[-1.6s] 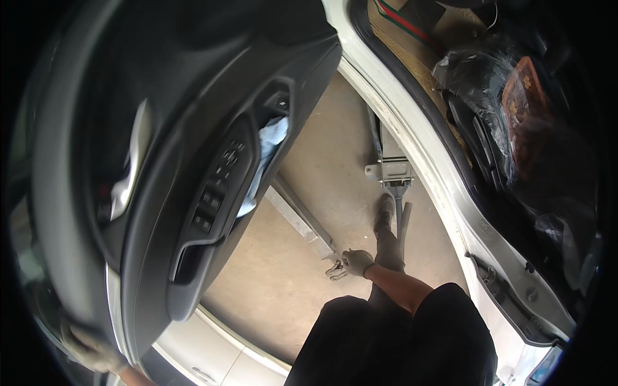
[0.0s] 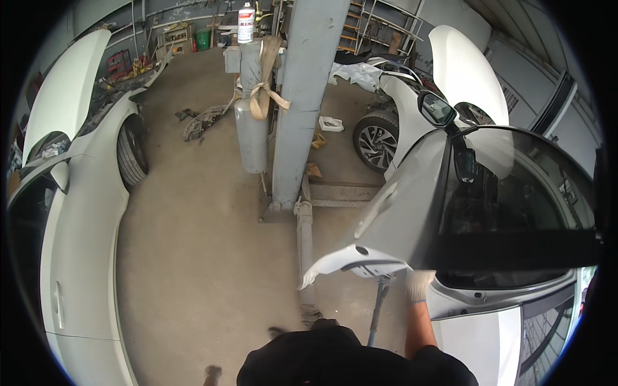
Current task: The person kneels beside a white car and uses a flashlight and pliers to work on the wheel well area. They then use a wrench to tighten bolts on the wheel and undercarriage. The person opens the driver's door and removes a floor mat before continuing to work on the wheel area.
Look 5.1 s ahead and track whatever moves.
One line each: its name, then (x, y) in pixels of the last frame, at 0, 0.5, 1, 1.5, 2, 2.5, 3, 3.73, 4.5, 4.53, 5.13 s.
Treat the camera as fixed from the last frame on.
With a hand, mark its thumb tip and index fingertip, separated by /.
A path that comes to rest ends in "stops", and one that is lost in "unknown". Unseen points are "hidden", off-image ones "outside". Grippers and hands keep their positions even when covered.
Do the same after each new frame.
white car driver's door: (425, 203) (404, 176) (354, 124) (369, 135) (402, 159) (418, 222) (463, 251) (444, 241) stops
small metal socket wrench: hidden hidden (300, 128) (309, 148) (371, 215) (375, 304) (437, 321) (351, 286) (333, 186) (333, 182) (341, 123)
left hand: (221, 374)/(219, 372) (237, 264)/(236, 262) (240, 336)/(241, 338) (212, 359)/(215, 364) (241, 320)/(242, 316) (270, 305)/(271, 304) (241, 321)/(238, 318) (349, 295)/(343, 282) (329, 182)/(331, 185) (329, 177)/(331, 180) (333, 124)/(336, 127)
right hand: (405, 264)/(408, 259) (382, 228)/(384, 225) (312, 133)/(320, 133) (307, 152)/(315, 149) (348, 218)/(382, 183) (363, 306)/(376, 286) (437, 317)/(437, 317) (361, 271)/(351, 274) (338, 182)/(331, 186) (339, 177)/(333, 181) (349, 123)/(348, 129)

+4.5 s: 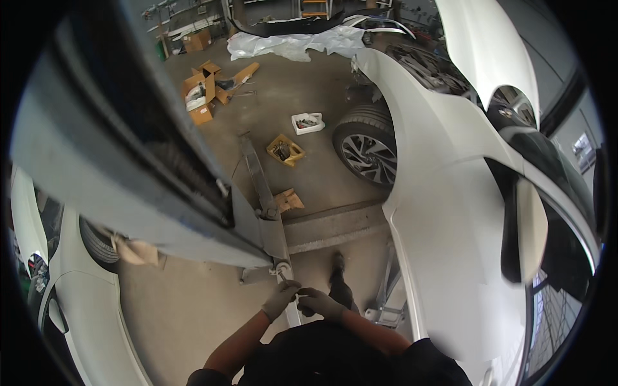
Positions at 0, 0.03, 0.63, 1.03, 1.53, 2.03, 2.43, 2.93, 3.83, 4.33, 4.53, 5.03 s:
small metal socket wrench: (300, 295) (302, 286) (310, 165) (308, 146) hidden hidden hidden hidden hidden hidden hidden hidden
flat forked metal pry tool: hidden hidden hidden hidden hidden hidden hidden hidden (283, 137) (295, 110) (301, 95) (411, 89)
left hand: (296, 286)/(301, 287) (296, 276)/(301, 277) (298, 169)/(304, 174) (280, 154)/(284, 156) (288, 146)/(294, 148) (289, 138)/(294, 138) (291, 138)/(296, 140) (290, 139)/(296, 139) (295, 140)/(300, 142) (296, 126)/(298, 125) (305, 98)/(307, 100) (411, 97)/(416, 99)
right hand: (304, 296)/(299, 294) (306, 285)/(301, 284) (321, 166)/(323, 174) (302, 141)/(306, 146) (305, 137)/(308, 141) (307, 133)/(308, 130) (305, 137)/(304, 134) (309, 139)/(310, 138) (281, 136)/(282, 138) (296, 115)/(295, 113) (306, 98)/(310, 97) (397, 124)/(401, 121)

